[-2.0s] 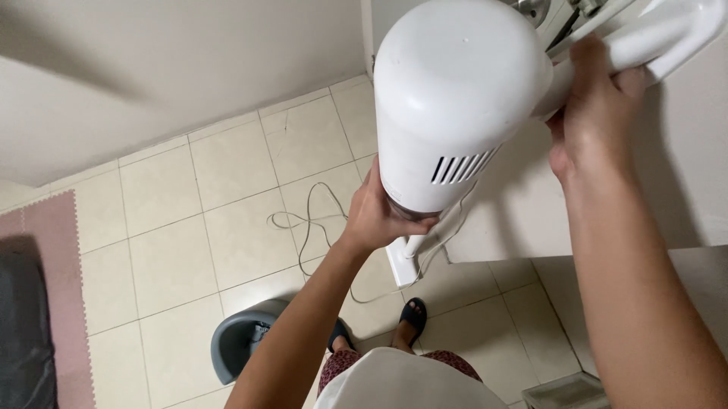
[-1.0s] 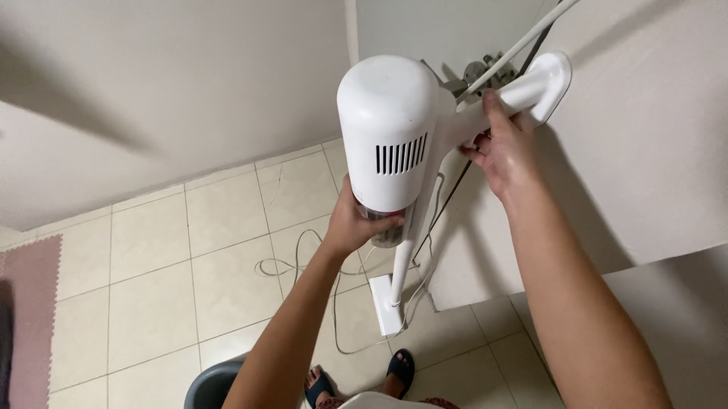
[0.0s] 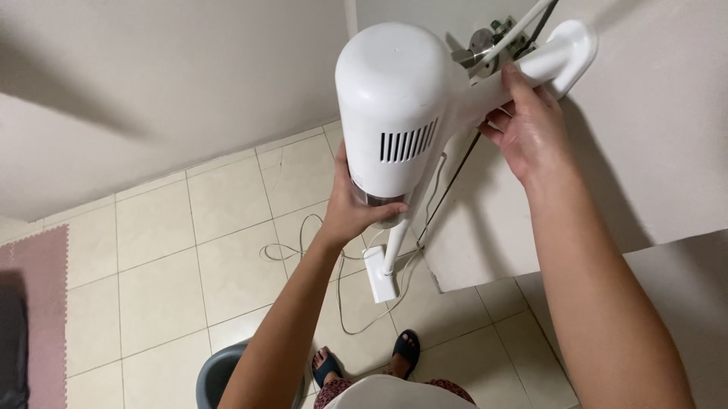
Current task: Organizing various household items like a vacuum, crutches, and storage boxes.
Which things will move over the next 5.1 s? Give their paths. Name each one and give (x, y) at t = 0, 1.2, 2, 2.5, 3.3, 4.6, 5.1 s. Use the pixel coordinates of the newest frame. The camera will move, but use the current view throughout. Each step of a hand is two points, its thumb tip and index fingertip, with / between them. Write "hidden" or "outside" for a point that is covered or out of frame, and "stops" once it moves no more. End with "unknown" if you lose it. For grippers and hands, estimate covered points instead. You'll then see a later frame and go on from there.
white stick vacuum: (398, 159) (425, 253) stops
gray round baby seat: (227, 381) (227, 381) (227, 381) (227, 381) (227, 381) (261, 334) (349, 379)
left hand: (406, 211)/(355, 136) (364, 324)/(313, 272) outside (261, 379)/(217, 349) (268, 405)/(239, 401) (284, 382)/(263, 375) outside
right hand: (512, 69)/(510, 67) (457, 229)/(475, 217) (320, 329)/(327, 317) (359, 239)/(379, 202) (306, 354)/(322, 326) (312, 347)/(327, 343) outside

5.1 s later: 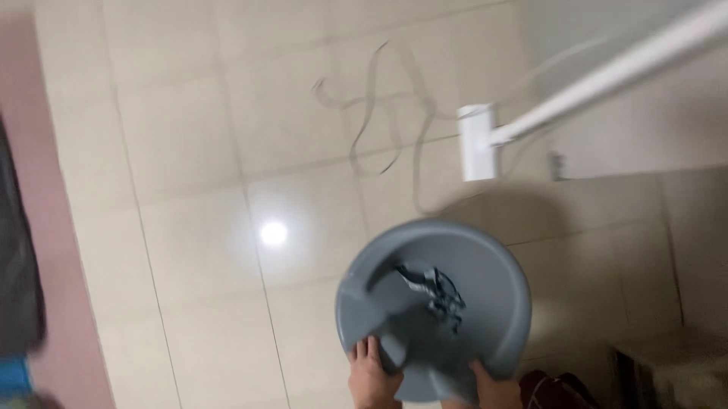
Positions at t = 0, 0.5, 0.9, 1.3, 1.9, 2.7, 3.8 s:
gray round baby seat: (433, 312) (606, 321) outside outside outside hidden hidden
left hand: (395, 373)/(374, 336) (486, 358)/(469, 307) (588, 325)/(571, 275) (667, 256)/(661, 213) (664, 243)/(673, 194) outside unknown

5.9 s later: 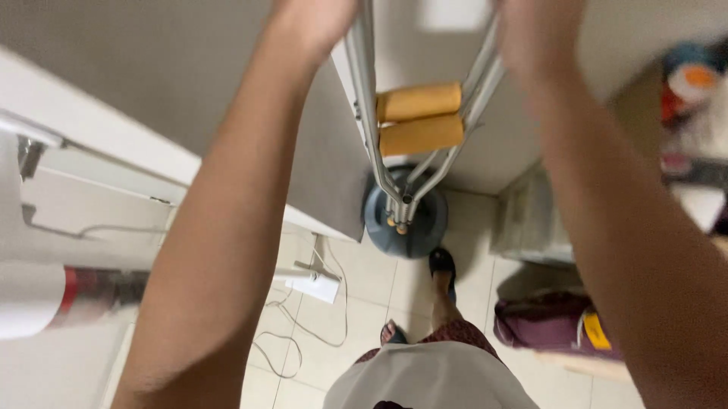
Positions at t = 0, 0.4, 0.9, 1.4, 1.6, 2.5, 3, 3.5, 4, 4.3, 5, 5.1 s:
pair of metal crutches with yellow grips: (420, 120) (406, 121) (409, 132) (385, 135) (374, 136) (362, 125) (382, 94) stops
rolled purple yoga mat: (563, 324) (563, 324) (563, 324) (563, 324) (563, 324) (563, 324) (563, 324) (563, 324) (583, 354) (553, 353) (496, 241) (490, 214)
left hand: outside (343, 5)/(342, 7) outside (289, 30)/(282, 32) (281, 54)/(255, 40) (303, 71)/(192, 36) (362, 93)/(220, 64) (438, 241)/(415, 192) (454, 345)/(451, 327) (474, 365)/(465, 342) (431, 258)/(434, 257) (433, 220)/(435, 217)
right hand: outside (451, 23)/(452, 14) (447, 57)/(458, 41) (407, 45)/(403, 35) (393, 42)/(389, 27) (387, 22)/outside (408, 47)/outside (490, 236)/(496, 222) (584, 375)/(634, 361) (550, 377)/(569, 362) (513, 284)/(509, 245) (505, 255)/(495, 212)

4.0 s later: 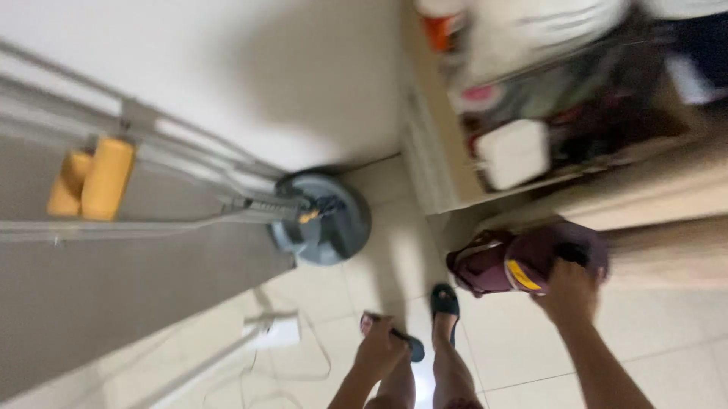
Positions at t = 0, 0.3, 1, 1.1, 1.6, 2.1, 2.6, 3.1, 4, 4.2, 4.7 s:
rolled purple yoga mat: (529, 261) (491, 279) (339, 229) (307, 212) (270, 199) (286, 176) stops
rolled tan bamboo mat: (648, 193) (648, 193) (648, 193) (648, 193) (648, 193) (648, 193) (648, 193) outside (710, 191) (681, 199) (641, 234)
rolled tan bamboo mat: (665, 256) (665, 256) (665, 256) (665, 256) (665, 256) (665, 256) (665, 256) outside (708, 142) stops
left hand: (405, 338)/(398, 319) (432, 345)/(417, 324) (337, 273)/(343, 267) (307, 242)/(314, 234) (267, 199)/(262, 205) (265, 215)/(272, 212) (433, 295)/(416, 269) outside (671, 253)/(725, 217) (683, 270)/(720, 219) (624, 300)/(579, 252)
right hand: (529, 290)/(560, 253) (496, 318)/(506, 293) (396, 273)/(372, 237) (369, 253)/(334, 217) (322, 213)/(293, 205) (322, 205)/(328, 169) (518, 283)/(521, 268) outside outside/(723, 56) (692, 121)/(683, 102) outside

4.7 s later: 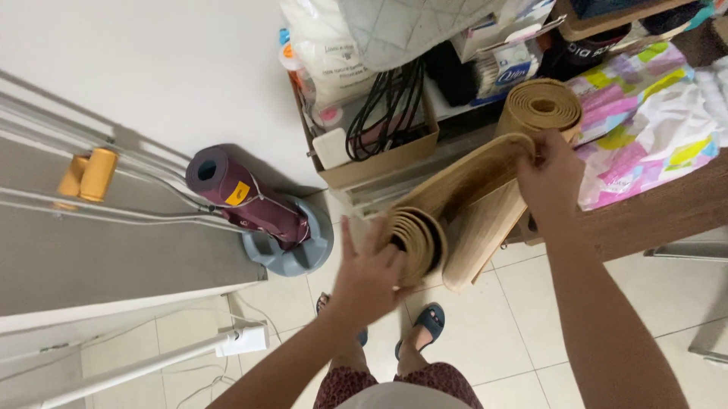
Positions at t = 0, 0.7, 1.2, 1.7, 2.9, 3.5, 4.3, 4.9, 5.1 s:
rolled tan bamboo mat: (423, 239) (320, 235) (289, 225) (260, 148) (210, 133) (218, 115) stops
rolled tan bamboo mat: (512, 176) (512, 176) (512, 176) (512, 176) (512, 176) (490, 163) (386, 287) (306, 172) (291, 139)
left hand: (421, 284)/(399, 253) (338, 245)/(321, 237) (295, 254)/(285, 229) (228, 164)/(240, 149) (205, 150)/(183, 111) (458, 192)/(490, 143) (368, 276)/(383, 230) (299, 165)/(327, 130) (283, 131)/(310, 98)
right hand: (520, 152)/(528, 142) (333, 279)/(345, 267) (329, 224)/(302, 227) (286, 165)/(262, 164) (259, 122)/(267, 97) (482, 165)/(513, 132) (372, 315)/(375, 270) (287, 203)/(300, 164) (276, 170)/(284, 135)

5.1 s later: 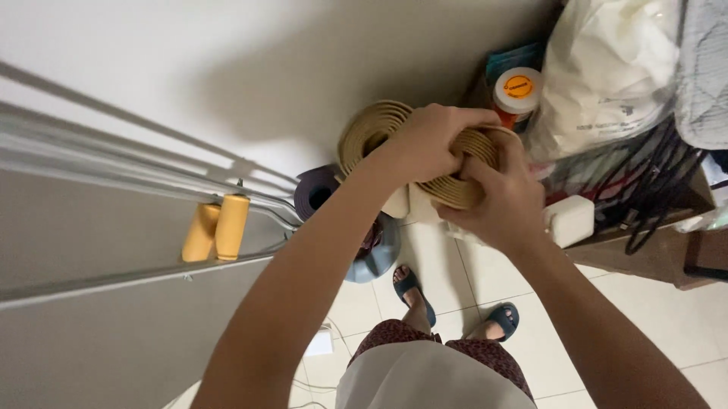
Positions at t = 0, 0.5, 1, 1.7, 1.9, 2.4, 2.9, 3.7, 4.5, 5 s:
rolled tan bamboo mat: (461, 173) (454, 103) (453, 100) (443, 103) stops
left hand: (455, 164)/(501, 125) (425, 141)/(443, 86) (434, 125)/(443, 82) (394, 192)/(343, 116) (410, 188)/(369, 122) (476, 213)/(453, 178) (457, 178)/(453, 176) (452, 212)/(444, 203) (451, 204)/(448, 204) (454, 234)/(446, 219)
right hand: (444, 212)/(462, 172) (434, 128)/(461, 79) (447, 142)/(454, 83) (453, 163)/(501, 58) (442, 166)/(493, 73) outside (679, 165)/(671, 167) (664, 166)/(635, 169) (671, 166)/(652, 165) (654, 178)/(662, 179)

